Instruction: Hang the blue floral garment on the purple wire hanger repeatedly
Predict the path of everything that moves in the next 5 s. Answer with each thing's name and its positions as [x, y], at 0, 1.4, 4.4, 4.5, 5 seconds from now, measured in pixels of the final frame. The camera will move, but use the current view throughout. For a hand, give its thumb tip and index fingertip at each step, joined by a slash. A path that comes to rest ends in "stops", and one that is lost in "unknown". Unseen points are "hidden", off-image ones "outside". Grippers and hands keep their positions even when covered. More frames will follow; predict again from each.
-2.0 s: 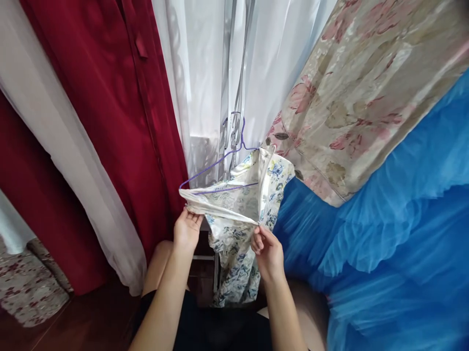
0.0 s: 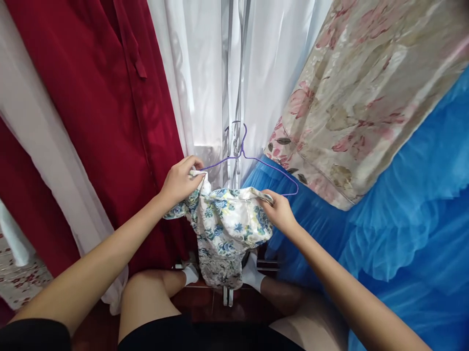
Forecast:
left hand: [202, 174]/[204, 171] [186, 169]/[187, 173] unknown
right hand: [262, 199]/[261, 200] [302, 180]/[278, 189] [244, 252]/[247, 261] [243, 251]/[244, 266] [246, 255]/[247, 267]

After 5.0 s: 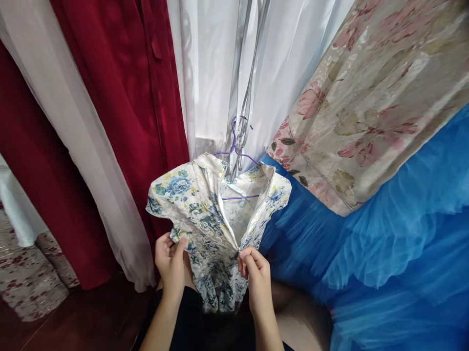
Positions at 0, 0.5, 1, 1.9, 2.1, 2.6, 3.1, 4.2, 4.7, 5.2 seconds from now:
blue floral garment: [216, 226] [229, 221] [222, 220] [221, 213] [225, 231] [238, 283] [266, 267] [222, 215] [225, 212] [229, 232]
left hand: [189, 237]/[178, 233] [227, 257]/[228, 255] [229, 253]/[230, 254] [166, 189]/[162, 202] [183, 213]/[184, 218] [252, 253]/[257, 248] unknown
right hand: [242, 253]/[242, 265] [228, 250]/[223, 262] [237, 178]/[231, 185] [216, 215]/[213, 225] [244, 225]/[239, 234] [237, 265]/[233, 256] [308, 231]/[307, 231] [260, 178]/[259, 179] [262, 177]/[261, 179] [303, 188]/[288, 187]

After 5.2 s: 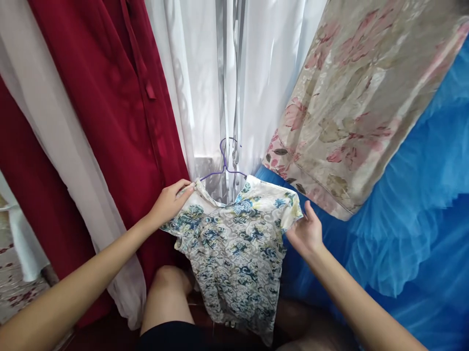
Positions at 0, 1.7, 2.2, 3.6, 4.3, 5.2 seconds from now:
purple wire hanger: [224, 175] [261, 171] [236, 183] stops
right hand: [300, 197]/[285, 197] [286, 215]/[292, 191] [278, 220]/[273, 187] [255, 266]/[258, 283] [271, 271]/[273, 289] [245, 184]/[245, 188]

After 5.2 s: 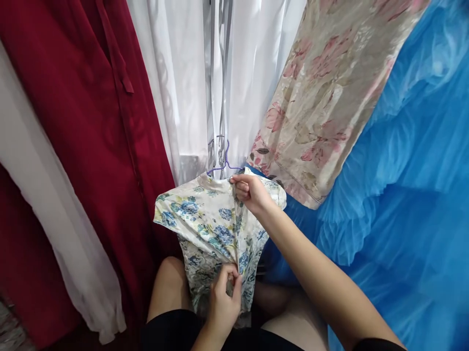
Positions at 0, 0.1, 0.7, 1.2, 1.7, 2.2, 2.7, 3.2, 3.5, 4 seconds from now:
blue floral garment: [220, 234] [220, 233] [226, 238] [223, 230] [249, 271] [282, 297] [269, 298] [222, 251] [213, 227] [220, 248]
purple wire hanger: [226, 167] [226, 167] [226, 167] [226, 167] [226, 167] [226, 167] [226, 167] [226, 167] [226, 167] [234, 182]
left hand: [238, 275]/[237, 277] [235, 268]/[234, 268] [233, 183]/[234, 188] [166, 203]/[167, 209] [244, 234]/[248, 238] [250, 302]/[252, 303] [245, 294]/[247, 299] [171, 222]/[176, 223] [172, 193]/[179, 189] [205, 178]/[206, 179]
right hand: [233, 180]/[232, 184] [233, 180]/[233, 185] [237, 197]/[244, 205] [227, 227]/[234, 236] [255, 272]/[258, 268] [286, 247]/[280, 249] [268, 262]/[274, 279] [245, 211]/[242, 193] [246, 205]/[237, 201] [258, 213]/[252, 196]

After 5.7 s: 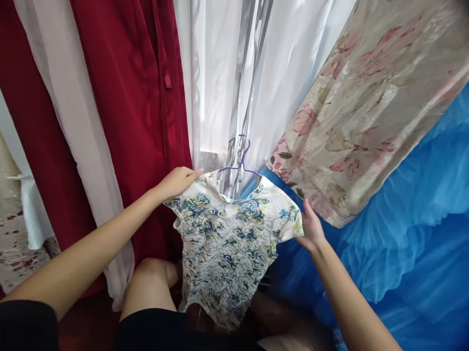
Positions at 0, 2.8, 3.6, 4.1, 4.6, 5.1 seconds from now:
left hand: [204, 172]/[188, 184] [204, 251]/[202, 239] unknown
right hand: [297, 197]/[279, 209] [244, 263]/[242, 279] [241, 251]/[240, 255] [239, 248]/[239, 252] [242, 252]/[241, 264] [237, 270]/[235, 281]

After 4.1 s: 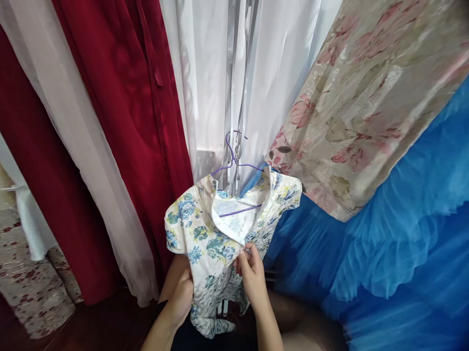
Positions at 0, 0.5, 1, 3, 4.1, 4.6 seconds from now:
blue floral garment: [221, 246] [223, 248] [229, 241] [225, 224] [290, 287] [237, 237]
left hand: [208, 274]/[207, 250] [198, 278]/[199, 263] [224, 273]/[229, 264] unknown
right hand: [241, 249]/[242, 252] [244, 253]/[245, 265] [240, 271]/[239, 283] [232, 234]/[233, 244] [309, 259]/[316, 258] [255, 173]/[255, 175]

